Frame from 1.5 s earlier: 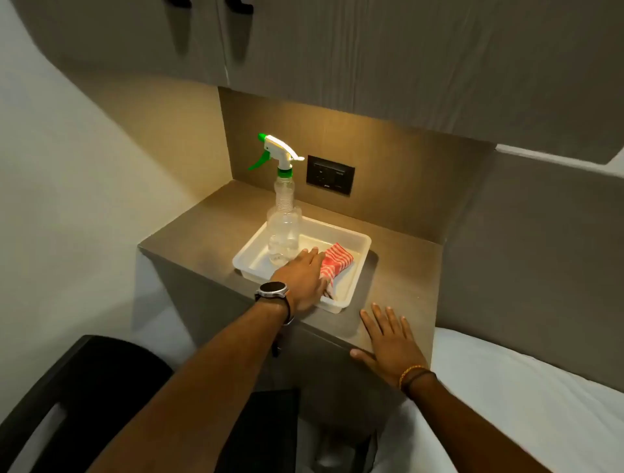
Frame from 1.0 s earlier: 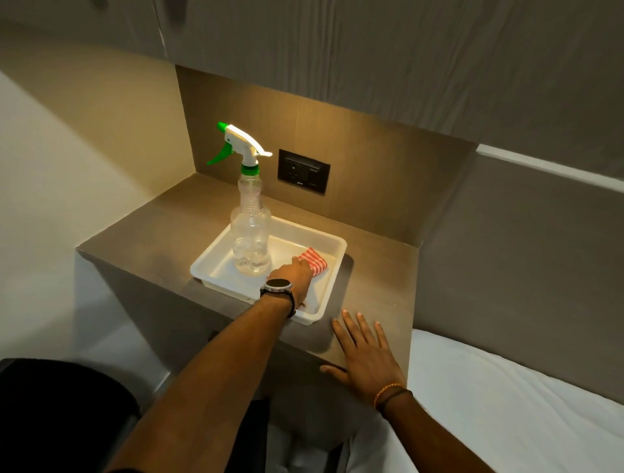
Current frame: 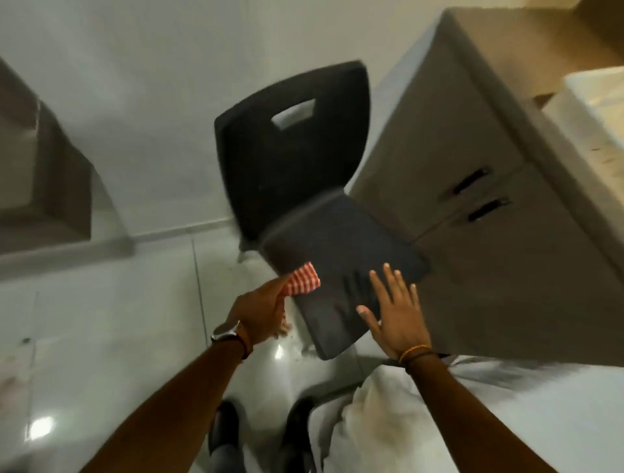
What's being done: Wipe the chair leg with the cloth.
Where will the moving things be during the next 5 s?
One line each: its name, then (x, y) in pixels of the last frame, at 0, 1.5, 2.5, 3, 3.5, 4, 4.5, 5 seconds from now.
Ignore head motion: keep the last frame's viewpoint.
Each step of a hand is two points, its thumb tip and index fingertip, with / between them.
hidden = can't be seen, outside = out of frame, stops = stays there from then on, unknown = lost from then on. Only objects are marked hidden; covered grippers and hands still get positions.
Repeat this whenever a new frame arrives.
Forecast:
red and white checkered cloth: (296, 285) (309, 347) (311, 346) (312, 349) (308, 346) (309, 346) stops
left hand: (289, 288)/(293, 282) (303, 346)/(309, 348) (309, 344)/(316, 343) (308, 349)/(311, 346) (306, 345)/(311, 344) (308, 347)/(312, 349) stops
right hand: (360, 304)/(373, 273) (315, 328)/(315, 301) stops

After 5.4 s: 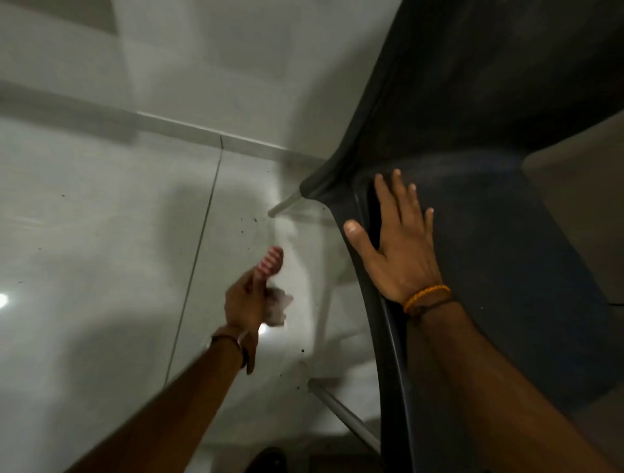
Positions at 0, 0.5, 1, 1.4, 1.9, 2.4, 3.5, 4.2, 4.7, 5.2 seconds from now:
red and white checkered cloth: (270, 274) (301, 177) (278, 197) (297, 178) (278, 199) (300, 180) (284, 193) (302, 179) (276, 202) (295, 186)
left hand: (272, 273)/(280, 281) (295, 185)/(298, 182) (279, 197)/(283, 197) (293, 188)/(294, 178) (286, 192)/(284, 202) (296, 178)/(300, 178) (282, 193)/(285, 195) (293, 180)/(297, 182) (273, 207)/(275, 210) (290, 188)/(293, 192)
right hand: (350, 221)/(380, 176) (337, 212)/(387, 167) (334, 210)/(382, 162) (333, 208)/(384, 162) (335, 211)/(381, 163) (331, 214)/(384, 164) (329, 213)/(382, 161) stops

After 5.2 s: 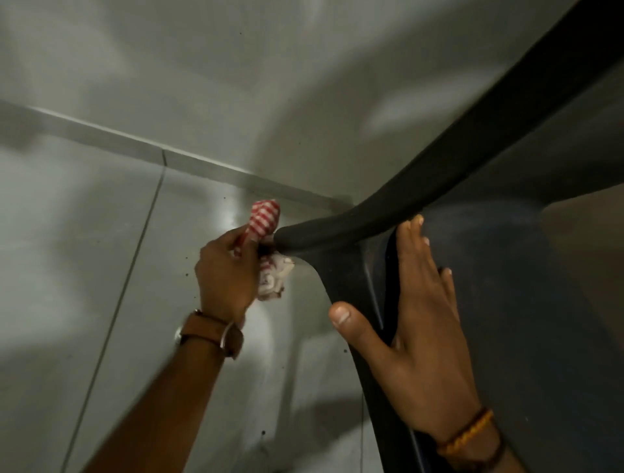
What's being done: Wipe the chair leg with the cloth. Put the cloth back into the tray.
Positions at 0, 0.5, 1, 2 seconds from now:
left hand: (257, 231)/(260, 236) (271, 232)/(272, 236) unknown
right hand: (339, 317)/(405, 213) (350, 306)/(414, 215) unknown

